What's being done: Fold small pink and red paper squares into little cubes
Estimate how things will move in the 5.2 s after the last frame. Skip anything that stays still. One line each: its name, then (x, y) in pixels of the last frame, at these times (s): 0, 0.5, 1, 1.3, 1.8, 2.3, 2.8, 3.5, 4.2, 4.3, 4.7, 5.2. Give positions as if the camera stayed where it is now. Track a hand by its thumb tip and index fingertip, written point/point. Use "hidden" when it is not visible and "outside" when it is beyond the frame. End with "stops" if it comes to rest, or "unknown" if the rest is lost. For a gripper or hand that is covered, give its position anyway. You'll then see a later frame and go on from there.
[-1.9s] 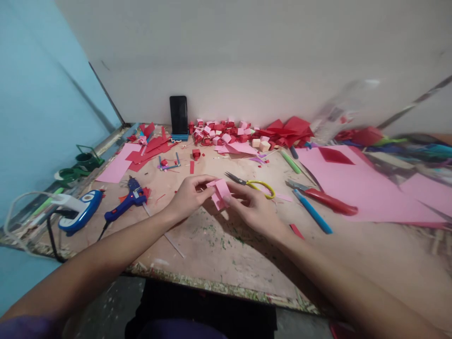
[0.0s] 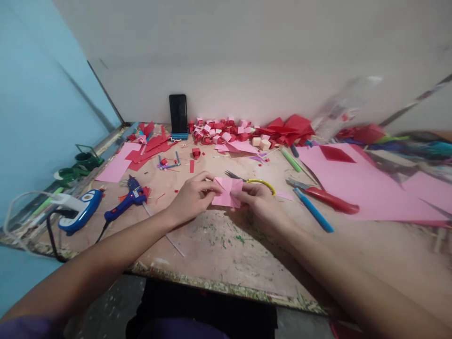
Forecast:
small folded pink paper square: (227, 192) (231, 189) (230, 187) (231, 188) (230, 188) (230, 190) (228, 185) (225, 187) (225, 182) (225, 181) stops
left hand: (213, 191)/(224, 195) (224, 200)/(226, 190) (223, 195)/(225, 193) (223, 197)/(227, 191) (217, 196)/(224, 186) (210, 194)/(223, 193) (217, 185)/(217, 183) (220, 190)/(218, 181) (221, 188)/(221, 185) (222, 188)/(221, 186) stops
right hand: (227, 192)/(224, 193) (231, 191)/(229, 186) (228, 191)/(226, 192) (228, 191)/(225, 192) (229, 189)/(225, 186) (229, 190)/(223, 185) (235, 179)/(229, 168) (231, 194)/(224, 185) (227, 189)/(224, 188) (228, 188)/(224, 188) (230, 186)/(229, 187) (230, 190)/(233, 187)

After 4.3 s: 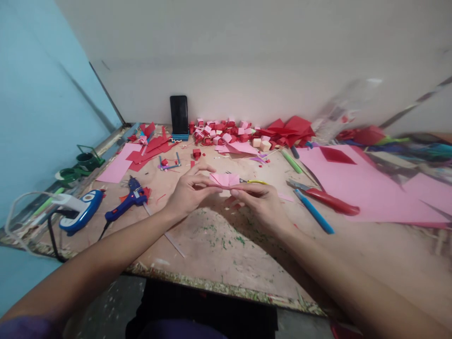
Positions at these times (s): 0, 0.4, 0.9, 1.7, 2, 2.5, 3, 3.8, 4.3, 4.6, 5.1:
small folded pink paper square: (226, 182) (227, 180) (227, 179) (231, 177) (228, 180) (227, 181) (227, 182) (227, 189) (228, 195) (234, 199) (229, 197)
left hand: (223, 189)/(222, 187) (225, 188)/(221, 185) (225, 191)/(222, 187) (223, 189)/(221, 185) (221, 187)/(219, 188) (223, 184)/(215, 170) (220, 183)/(220, 185) (223, 189)/(225, 189) (225, 192)/(229, 191) stops
right hand: (229, 189)/(225, 189) (230, 187)/(230, 188) (231, 191)/(233, 188) (234, 184)/(236, 186) (232, 185)/(232, 187) (232, 188)/(247, 183) (231, 183)/(231, 188) (222, 197)/(222, 198) (230, 193)/(231, 192) (235, 188)/(234, 190) (231, 194)/(227, 195)

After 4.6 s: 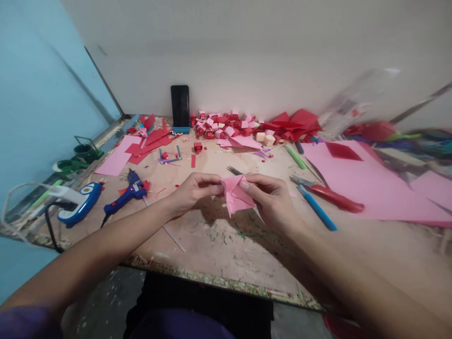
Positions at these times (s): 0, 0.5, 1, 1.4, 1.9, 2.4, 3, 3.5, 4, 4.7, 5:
small folded pink paper square: (237, 194) (232, 191) (229, 194) (227, 198) (228, 197) (235, 191) (238, 188) (238, 184) (233, 182) stops
left hand: (226, 187)/(229, 190) (226, 186)/(230, 187) (228, 189)/(231, 189) (228, 189)/(228, 195) (229, 189)/(229, 193) (230, 192)/(228, 199) (230, 191)/(231, 197) (224, 187)/(230, 188) (218, 179)/(222, 179) (219, 181)/(222, 182) (216, 179)/(218, 180)
right hand: (238, 183)/(237, 185) (234, 189)/(230, 190) (233, 188)/(231, 195) (230, 190)/(229, 198) (232, 183)/(231, 192) (238, 178)/(236, 184) (243, 172)/(243, 178) (246, 169)/(245, 178) (240, 175)/(238, 179) stops

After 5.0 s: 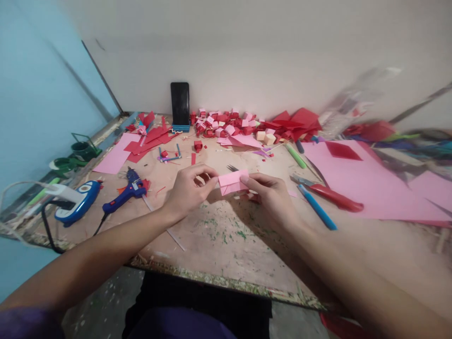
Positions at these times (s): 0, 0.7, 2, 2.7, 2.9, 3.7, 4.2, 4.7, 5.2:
small folded pink paper square: (232, 183) (232, 183) (228, 202) (231, 195) (233, 193) (233, 195) (230, 196) (230, 195) (229, 192)
left hand: (217, 177)/(219, 179) (219, 177)/(220, 182) (230, 193)/(227, 202) (230, 189)/(219, 199) (229, 186)/(219, 198) (230, 195)/(223, 204) (229, 195)/(218, 202) (229, 188)/(217, 198) (225, 182)/(215, 195)
right hand: (241, 174)/(237, 180) (239, 176)/(236, 179) (229, 188)/(227, 195) (234, 182)/(232, 192) (235, 180)/(235, 190) (230, 187)/(229, 191) (228, 189)/(228, 194) (232, 185)/(231, 198) (235, 180)/(237, 197)

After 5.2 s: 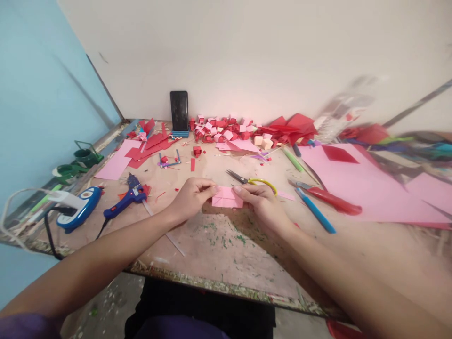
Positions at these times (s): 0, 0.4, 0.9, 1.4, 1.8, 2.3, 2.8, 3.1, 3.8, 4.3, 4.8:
small folded pink paper square: (227, 197) (230, 193) (223, 191) (228, 197) (235, 188) (236, 190) (232, 186) (225, 174) (227, 178) (226, 182) (226, 186)
left hand: (223, 187)/(214, 200) (225, 192)/(227, 185) (220, 178)/(214, 189) (221, 182)/(221, 186) (222, 198)/(227, 194) (229, 199)/(227, 193) (227, 187)/(224, 192) (219, 177)/(217, 182) (220, 180)/(218, 185) (224, 185)/(222, 179) (224, 186)/(227, 187)
right hand: (232, 185)/(235, 201) (233, 186)/(229, 192) (225, 197)/(223, 202) (228, 191)/(224, 196) (234, 184)/(230, 187) (233, 185)/(229, 188) (236, 180)/(228, 190) (236, 183)/(239, 167) (236, 183)/(238, 186) (235, 185)/(245, 188) (228, 189)/(227, 188)

